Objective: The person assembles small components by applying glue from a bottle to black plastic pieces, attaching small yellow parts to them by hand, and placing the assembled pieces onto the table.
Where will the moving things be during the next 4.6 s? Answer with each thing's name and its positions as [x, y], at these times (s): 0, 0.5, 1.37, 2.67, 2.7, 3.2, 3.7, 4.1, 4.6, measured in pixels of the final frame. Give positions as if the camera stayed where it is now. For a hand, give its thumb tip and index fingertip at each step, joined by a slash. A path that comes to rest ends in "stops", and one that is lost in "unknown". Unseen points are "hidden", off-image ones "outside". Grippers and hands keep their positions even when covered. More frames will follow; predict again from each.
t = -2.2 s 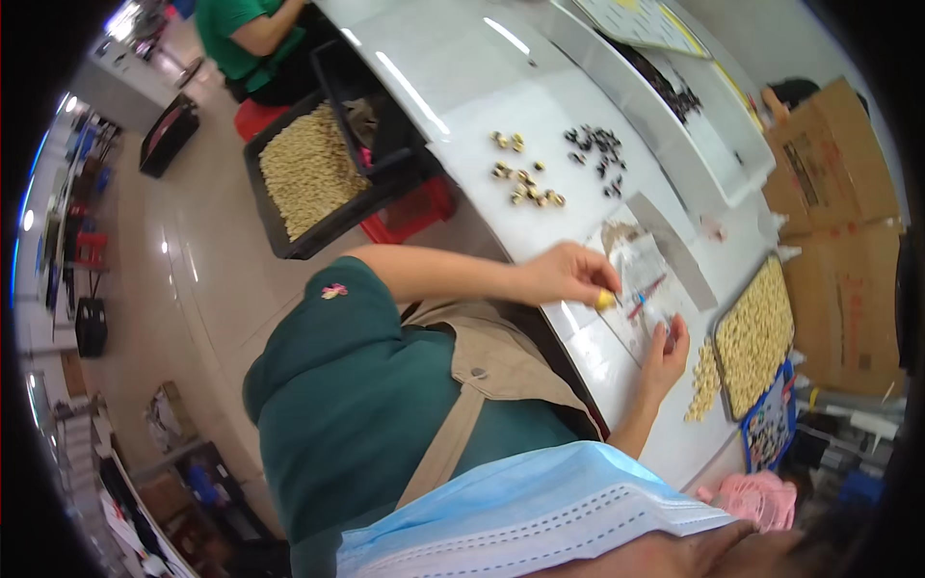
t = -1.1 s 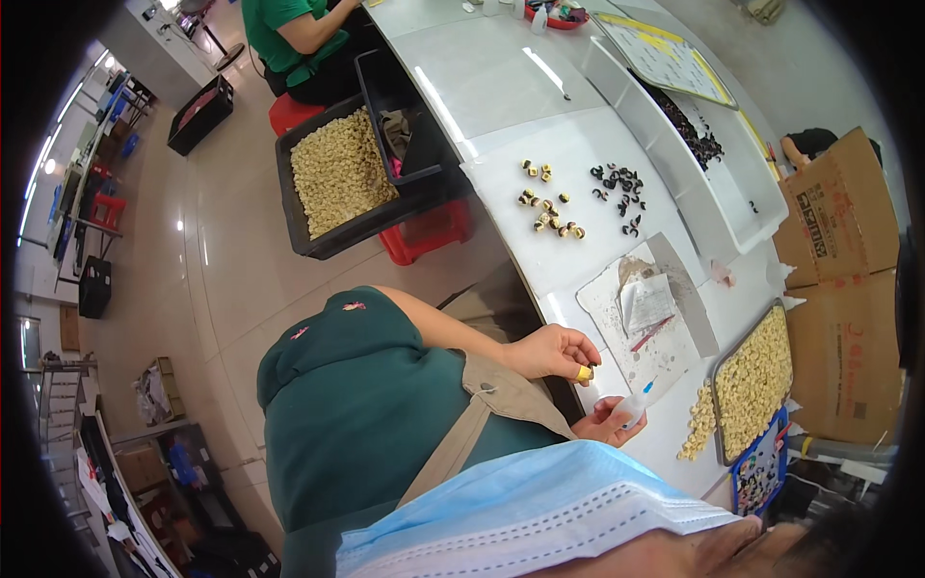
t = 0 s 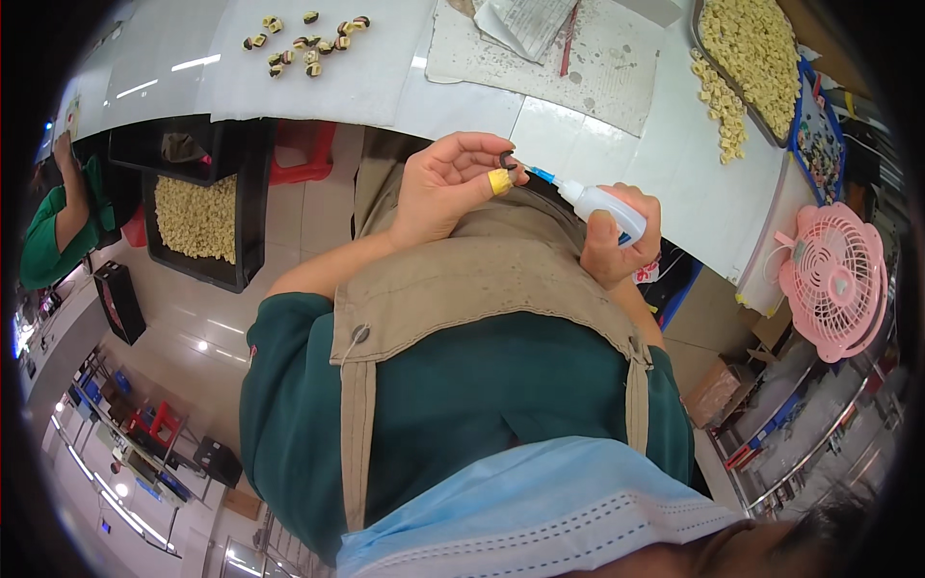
white glue bottle with blue nozzle: [607, 211] [594, 219] [587, 217] [623, 180] [629, 156] [601, 60] stops
curved black plastic piece: [507, 159] [509, 164] [510, 165] [504, 156] [503, 156] [492, 145] [514, 145] [517, 153] [530, 169]
small pale yellow part: hidden hidden hidden hidden hidden hidden [632, 147] [575, 164] [546, 174]
left hand: [504, 177]/[509, 146] [502, 182]/[509, 151] [503, 183]/[510, 152] [497, 174]/[503, 143] [496, 174]/[502, 142] [488, 162]/[488, 130] [507, 163]/[511, 133] [511, 169]/[517, 136] [517, 171]/[531, 148]
right hand: [586, 207]/[609, 193] [569, 212]/[598, 201] [562, 210]/[590, 203] [599, 165]/[624, 159] [612, 143]/[635, 140] [717, 137]/[730, 141] [627, 151]/[626, 131] [572, 171]/[576, 144] [544, 177]/[548, 150]

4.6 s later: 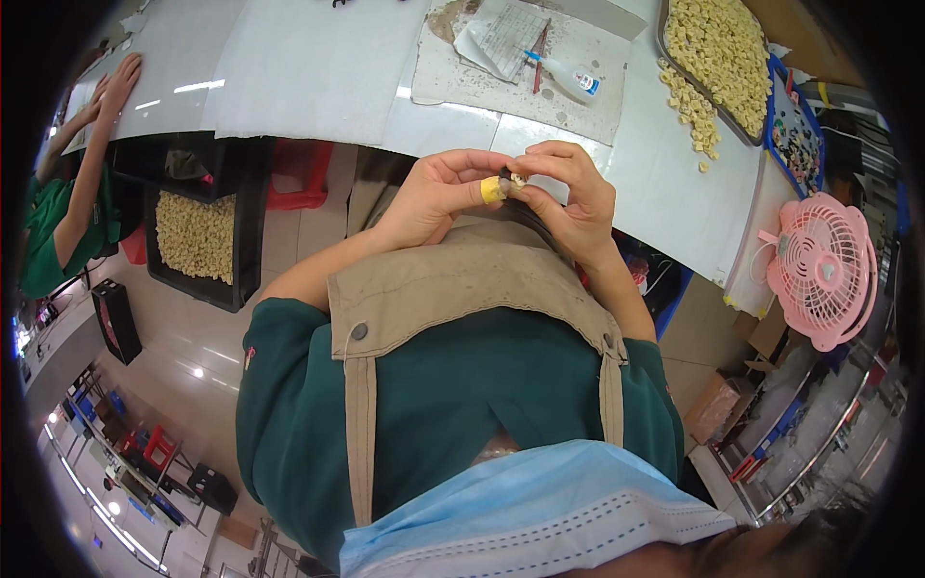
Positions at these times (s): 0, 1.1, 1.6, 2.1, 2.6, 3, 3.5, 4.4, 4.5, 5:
white glue bottle with blue nozzle: [572, 78] [572, 78] [572, 78] [572, 78] [572, 78] [572, 78] [574, 91] [567, 212] stops
curved black plastic piece: [504, 178] [501, 204] [505, 182] [480, 166] [394, 117] [334, 90] [277, 69] stops
small pale yellow part: [517, 179] [505, 206] [504, 182] [479, 165] [392, 117] [333, 90] [275, 69] stops
curved black plastic piece: hidden hidden hidden hidden hidden hidden [467, 136] [488, 174] stops
left hand: [495, 183]/[509, 162] [500, 212]/[506, 201] [489, 171]/[524, 178] [468, 157]/[490, 160] [280, 46]/[276, 30] [334, 7]/outside [457, 146]/[464, 121] [484, 187]/[492, 161] [484, 189]/[492, 163] unknown
right hand: [521, 189]/[522, 161] [497, 213]/[503, 188] [517, 194]/[530, 161] [488, 180]/[498, 146] [532, 154]/[541, 131] [566, 133]/[568, 122] [567, 103]/[585, 87] [542, 209]/[567, 198] stops

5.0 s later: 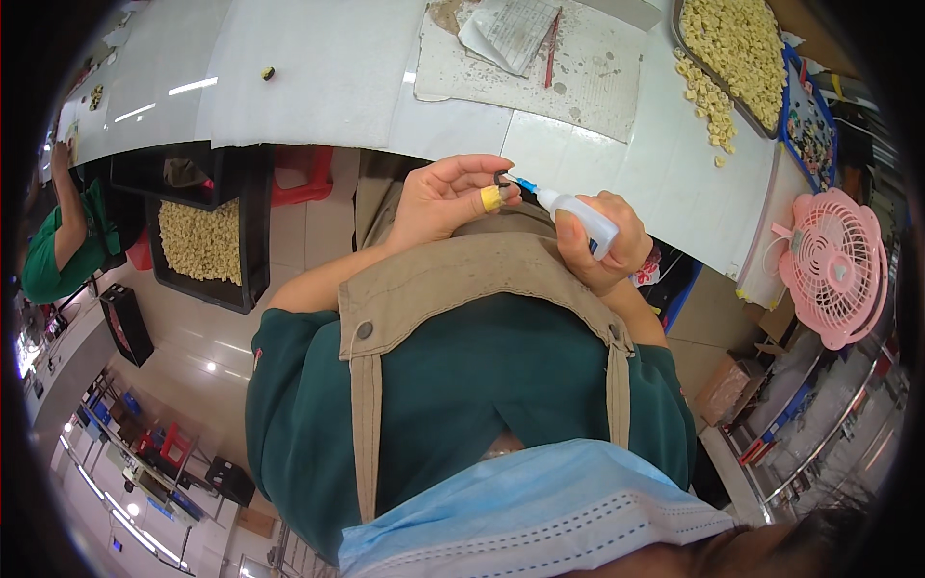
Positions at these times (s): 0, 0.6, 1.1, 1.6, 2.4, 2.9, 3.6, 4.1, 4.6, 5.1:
white glue bottle with blue nozzle: [582, 220] [581, 228] [611, 210] [573, 65] stops
curved black plastic piece: [500, 177] [500, 177] [496, 173] [480, 156] [513, 168] [512, 196] [528, 226] [522, 198] [513, 183] hidden
small pale yellow part: hidden hidden hidden hidden [556, 186] [518, 199] [531, 228] [521, 199] [514, 185] hidden
right hand: [553, 213]/[579, 204] [553, 219]/[578, 211] [585, 195]/[608, 189] [627, 85]/[639, 85] [551, 190]/[559, 166] [518, 205]/[526, 183] [519, 243]/[535, 215] [520, 208]/[546, 173] [523, 191]/[540, 159] [530, 161]/[531, 144]

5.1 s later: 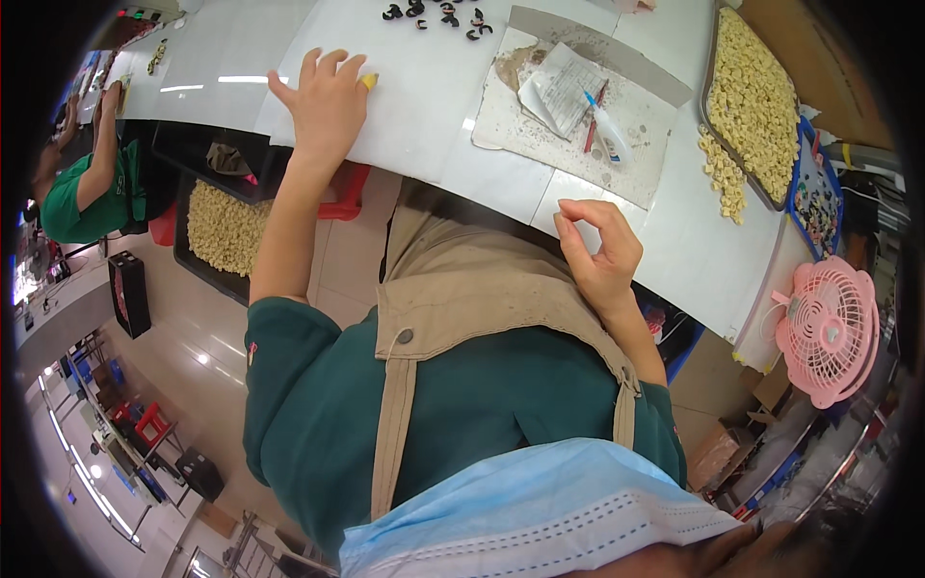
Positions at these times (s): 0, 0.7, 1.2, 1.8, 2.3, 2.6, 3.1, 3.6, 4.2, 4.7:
white glue bottle with blue nozzle: [610, 134] [617, 139] [616, 135] [623, 245] [606, 286] [602, 285] [609, 284] [608, 290] [609, 281] [619, 144]
curved black plastic piece: hidden hidden [526, 161] [537, 224] [534, 235] [534, 236] [537, 236] [537, 235] [534, 228] [526, 222]
left hand: [353, 76]/[361, 59] [441, 12]/[439, 8] [511, 166]/[524, 147] [534, 239]/[545, 212] [530, 250]/[541, 221] [530, 250]/[542, 223] [533, 250]/[544, 223] [530, 248]/[543, 219] [529, 242]/[540, 213] [519, 232]/[529, 204]
right hand: [565, 221]/[569, 206] [617, 150]/[630, 130] [610, 145]/[623, 131] [611, 252]/[622, 237] [586, 279]/[605, 276] [582, 278]/[599, 277] [588, 276]/[604, 278] [588, 283]/[604, 281] [590, 275]/[605, 274] [633, 144]/[644, 145]

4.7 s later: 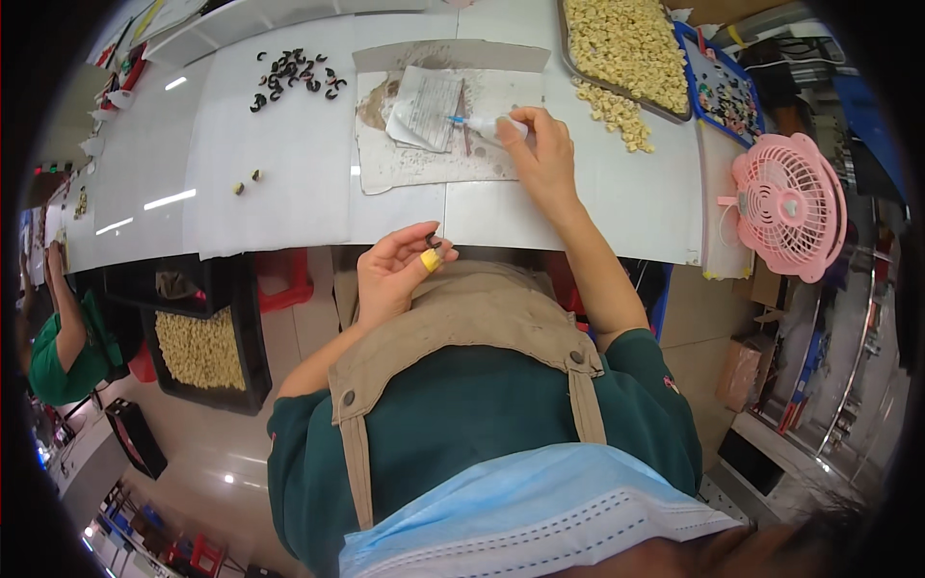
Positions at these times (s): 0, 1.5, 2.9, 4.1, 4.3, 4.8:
curved black plastic piece: [435, 240] [463, 242] [455, 259] hidden hidden [224, 166]
small pale yellow part: hidden [474, 240] [456, 261] hidden hidden [224, 166]
left hand: [432, 252]/[432, 222] [451, 245]/[472, 230] [444, 267]/[456, 211] [317, 191]/[298, 175] [290, 160]/[275, 156] [334, 102]/[325, 94]
right hand: [510, 124]/[523, 120] [475, 251]/[464, 225] [462, 267]/[463, 234] [471, 235]/[484, 182] [492, 211]/[502, 176] [528, 151]/[530, 135]

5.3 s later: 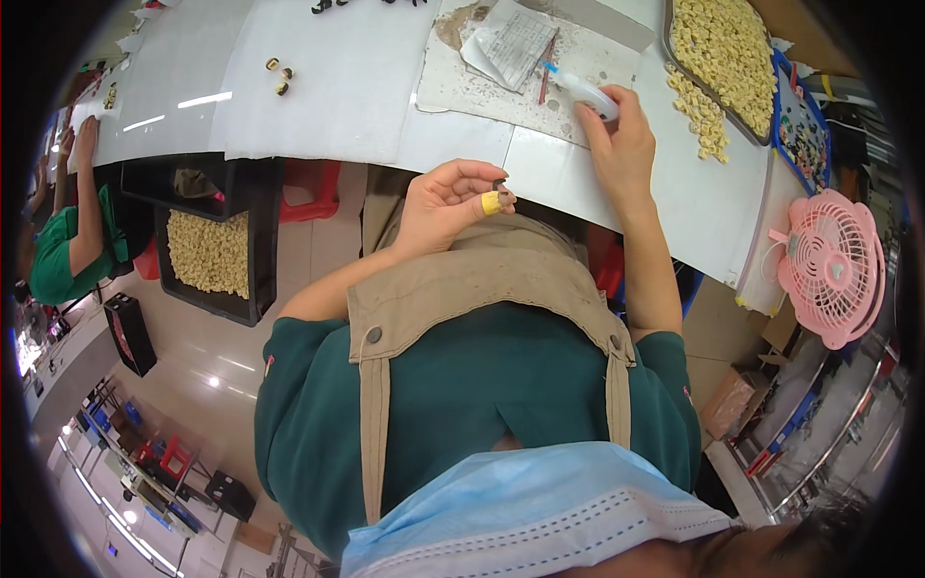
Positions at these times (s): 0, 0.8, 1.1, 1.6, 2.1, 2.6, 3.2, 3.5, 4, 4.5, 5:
white glue bottle with blue nozzle: [588, 94] [581, 240] [578, 241] [584, 246] [580, 246] [586, 92] [570, 96] stops
curved black plastic piece: [500, 185] [504, 197] [504, 197] [504, 197] [498, 193] [493, 190] [507, 191] [518, 194] [523, 219] [521, 251] [521, 216]
small pale yellow part: hidden hidden hidden hidden hidden hidden hidden [541, 204] [527, 222] [524, 251] [521, 217]
right hand: [585, 109]/[603, 93] [558, 239]/[581, 226] [555, 240]/[579, 227] [561, 243]/[583, 233] [558, 243]/[579, 232] [579, 94]/[602, 90] [662, 147]/[666, 139] [544, 210]/[546, 191] [527, 231]/[533, 204] [519, 264]/[524, 234] [529, 226]/[545, 200]

